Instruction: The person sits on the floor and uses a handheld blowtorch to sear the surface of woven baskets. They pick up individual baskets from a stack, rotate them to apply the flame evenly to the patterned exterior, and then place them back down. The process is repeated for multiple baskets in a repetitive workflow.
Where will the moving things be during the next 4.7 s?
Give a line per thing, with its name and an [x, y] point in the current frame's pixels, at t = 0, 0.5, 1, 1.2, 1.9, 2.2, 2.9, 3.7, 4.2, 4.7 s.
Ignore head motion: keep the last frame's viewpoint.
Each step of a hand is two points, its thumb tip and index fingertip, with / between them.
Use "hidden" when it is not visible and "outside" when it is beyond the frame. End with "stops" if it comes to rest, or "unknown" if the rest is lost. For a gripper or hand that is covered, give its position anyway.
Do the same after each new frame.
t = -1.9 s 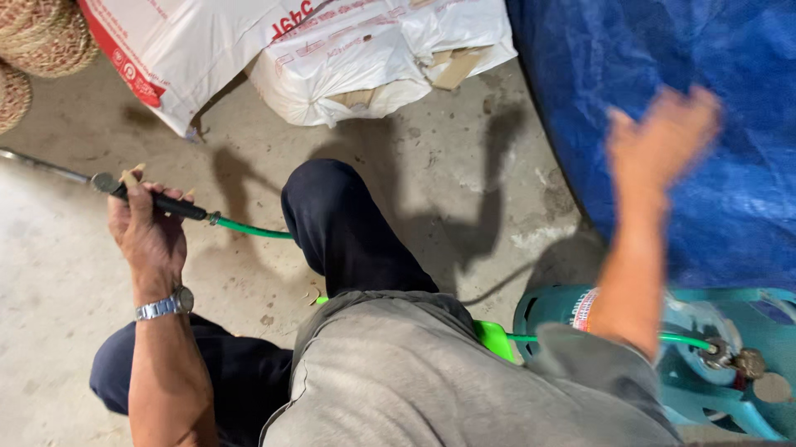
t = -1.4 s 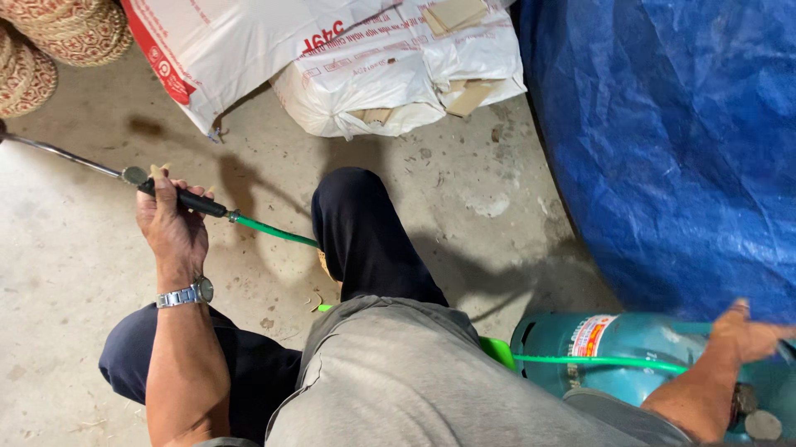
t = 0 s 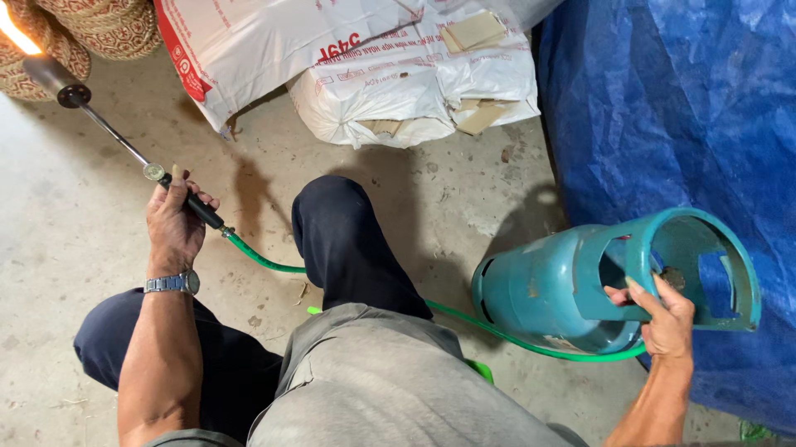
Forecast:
gas blowtorch with green hose: [152, 170] [155, 171] [154, 180] [149, 182] [160, 179] [160, 176] [163, 177] [170, 166] [197, 17] outside
teal gas cylinder: [603, 286] [572, 263] [538, 246] [526, 235] [446, 123] [426, 104] [398, 83] [362, 139] stops
green plastic stool: [479, 370] [479, 370] [479, 370] [479, 370] [479, 370] [479, 370] [479, 370] [479, 370] [479, 370] [328, 336]
left hand: [176, 177]/[184, 173] [180, 179]/[190, 175] [178, 187]/[184, 182] [172, 186]/[181, 188] [183, 187]/[192, 184] [184, 185]/[191, 181] [187, 182]/[192, 181] [202, 184]/[202, 177] [258, 425]/[264, 432] [291, 423]/[303, 425]
right hand: [632, 285]/[628, 272] [600, 212]/[598, 213] [566, 147]/[591, 147] [537, 159]/[571, 143] [468, 125]/[463, 111] [421, 88]/[426, 85] outside [211, 184]/[201, 185] [195, 53]/[217, 66] outside

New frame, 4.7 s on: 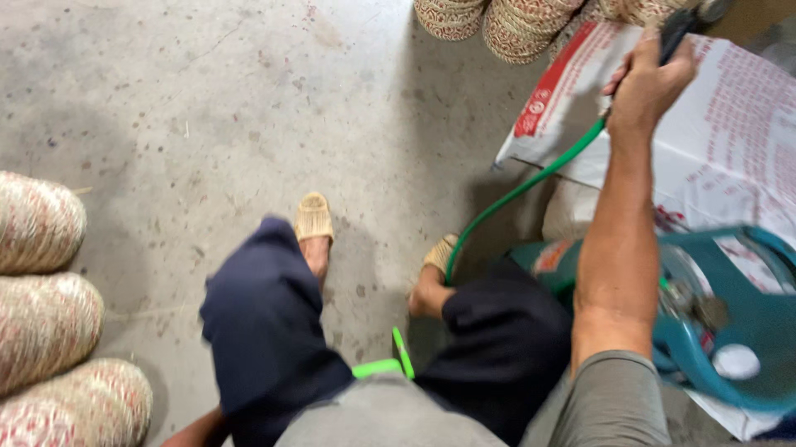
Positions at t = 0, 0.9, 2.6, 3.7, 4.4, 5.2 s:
gas blowtorch with green hose: [690, 19] [763, 16] outside [590, 52] [583, 94] [578, 115]
green plastic stool: [383, 365] [409, 310] hidden [407, 352] stops
stack of red-patterned woven baskets: hidden outside outside [338, 214] [362, 227] [335, 242]
red-patterned woven basket with loop: hidden hidden hidden hidden [423, 177] [419, 201]
left hand: [280, 375]/[282, 387] [301, 336]/[305, 346] outside [267, 237]/[291, 220] [337, 250]/[285, 216] [426, 205]/[426, 205]
right hand: [651, 29]/[646, 41] [712, 28]/[701, 46] outside [545, 55]/[555, 42] [538, 93]/[544, 78] [536, 133]/[547, 124]

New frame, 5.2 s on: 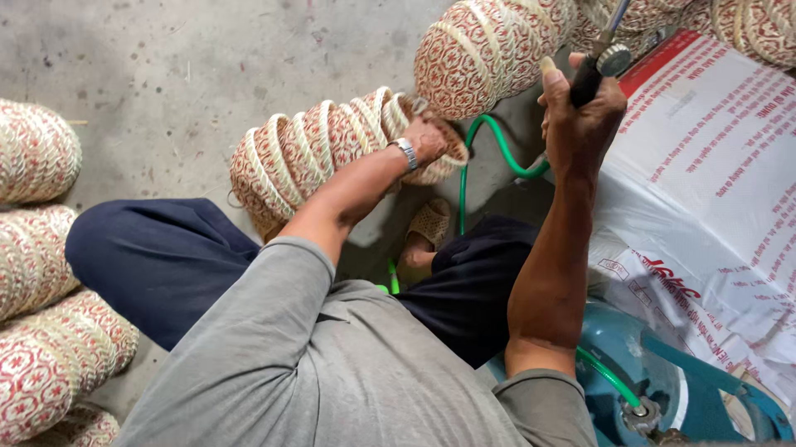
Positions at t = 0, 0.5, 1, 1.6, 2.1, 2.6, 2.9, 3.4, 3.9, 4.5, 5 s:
gas blowtorch with green hose: [602, 55] [600, 57] [468, 59] [530, 75] [470, 124] [459, 119] [459, 118] [475, 94] [470, 80] [442, 84] [434, 118]
stack of red-patterned woven baskets: [330, 155] [329, 186] stops
red-patterned woven basket with loop: [429, 139] [450, 108] [419, 89] [329, 26] outside outside outside outside [253, 16] [267, 4] outside
left hand: [437, 146]/[438, 147] [431, 104]/[434, 109] [430, 75]/[440, 71] outside outside outside outside outside outside outside/[244, 0] outside
right hand: [550, 68]/[567, 62] [542, 77]/[564, 82] [450, 79]/[483, 72] [520, 102]/[522, 109] [484, 145]/[498, 158] [469, 142]/[483, 150] [474, 138]/[485, 153] [483, 119]/[492, 139] [480, 104]/[486, 108] [453, 110]/[467, 113] [448, 138]/[464, 138]

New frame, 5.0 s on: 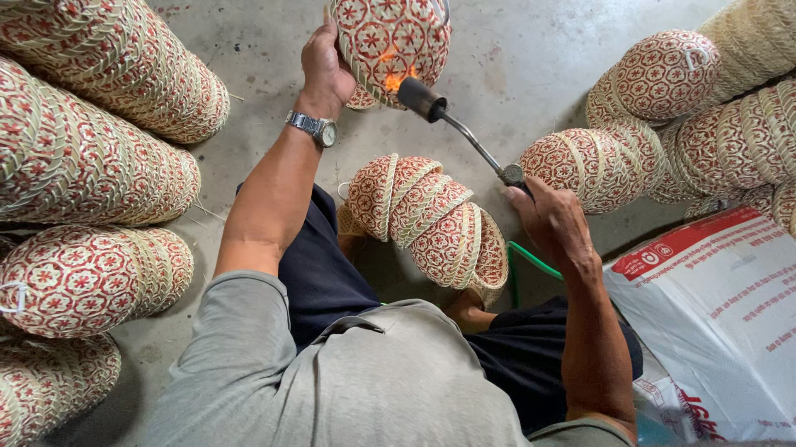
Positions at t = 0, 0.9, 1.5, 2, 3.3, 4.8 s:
gas blowtorch with green hose: [502, 170] [529, 162] [559, 162] [534, 136] [530, 150] [542, 96]
red-patterned woven basket with loop: [392, 47] [376, 37] [386, 56] [404, 52] [402, 43] [453, 75]
left hand: [326, 18]/[345, 13] outside/[316, 2] [304, 2]/[314, 18] [374, 26]/[384, 35] [395, 55]/[396, 49] [447, 162]/[451, 149]
right hand: [514, 189]/[524, 192] [540, 178]/[543, 205] [570, 175]/[565, 204] [544, 154]/[541, 175] [539, 165]/[533, 186] [505, 117]/[517, 134]

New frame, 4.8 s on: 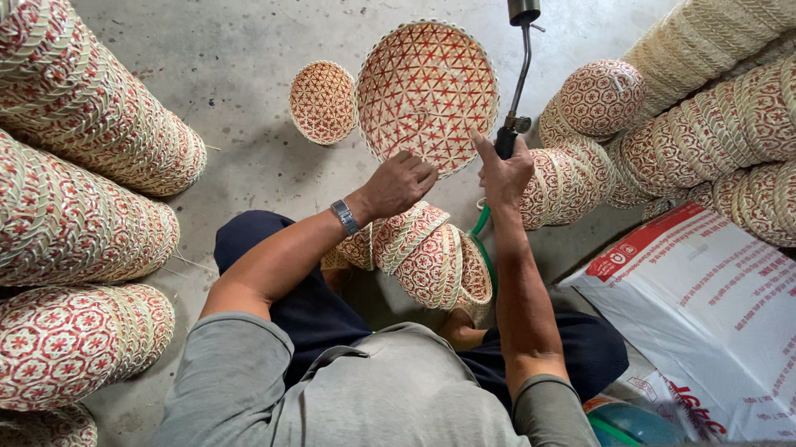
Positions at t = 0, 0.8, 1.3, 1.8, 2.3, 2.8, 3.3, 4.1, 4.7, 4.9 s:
gas blowtorch with green hose: [512, 114] [524, 141] [468, 155] [464, 135] [464, 164] [443, 138] [491, 146] [510, 138] [470, 154] [478, 132]
red-patterned woven basket with loop: [427, 99] [438, 124] [428, 82] [416, 68] [381, 58] [378, 49] [365, 51] [392, 75] [414, 93] [423, 98]
left hand: [428, 182]/[431, 169] [385, 115]/[380, 125] [375, 108]/[378, 88] [366, 102]/[354, 71] [345, 90]/[326, 61] [342, 94]/[319, 65] [329, 78]/[329, 58] [340, 85]/[340, 97] [363, 92]/[363, 101] [372, 97]/[371, 106]
right hand: [479, 136]/[492, 150] [515, 165]/[517, 171] [468, 181]/[475, 179] [465, 165]/[476, 167] [470, 188]/[478, 186] [450, 168]/[463, 167] [492, 177]/[498, 175] [509, 161]/[521, 169] [477, 177]/[488, 175] [477, 165]/[487, 166]

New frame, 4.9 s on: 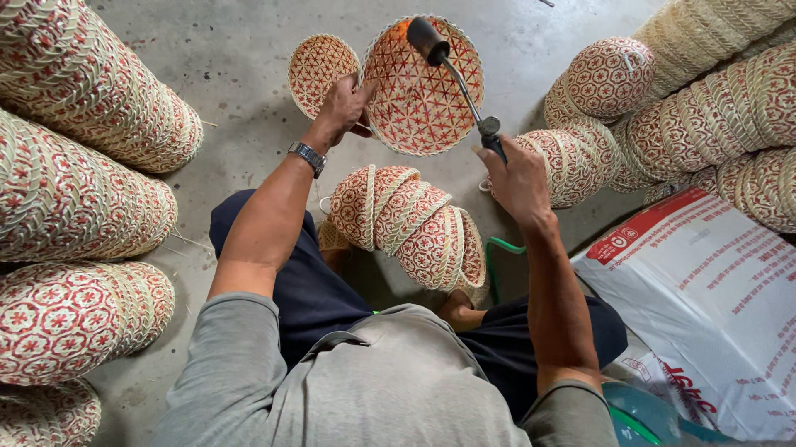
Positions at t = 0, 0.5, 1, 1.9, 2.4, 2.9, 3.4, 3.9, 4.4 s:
gas blowtorch with green hose: [480, 120] [466, 139] [551, 133] [561, 157] [554, 165] [552, 167] [514, 138] [498, 132] [491, 131]
red-patterned woven basket with loop: [423, 86] [420, 90] [363, 37] [51, 227] [8, 292] [27, 294] [35, 296] stops
left hand: [372, 84]/[371, 94] [371, 89]/[369, 98] [348, 94]/[329, 71] outside outside [0, 317]/outside [133, 221]/[78, 215] [504, 151]/[510, 109] [505, 158]/[511, 131]
right hand: [479, 154]/[489, 155] [475, 167]/[484, 166] [542, 158]/[543, 174] [552, 174]/[550, 185] [546, 181]/[550, 202] [544, 181]/[546, 188] [508, 163]/[505, 173] [480, 168]/[483, 165] [478, 176]/[482, 169]

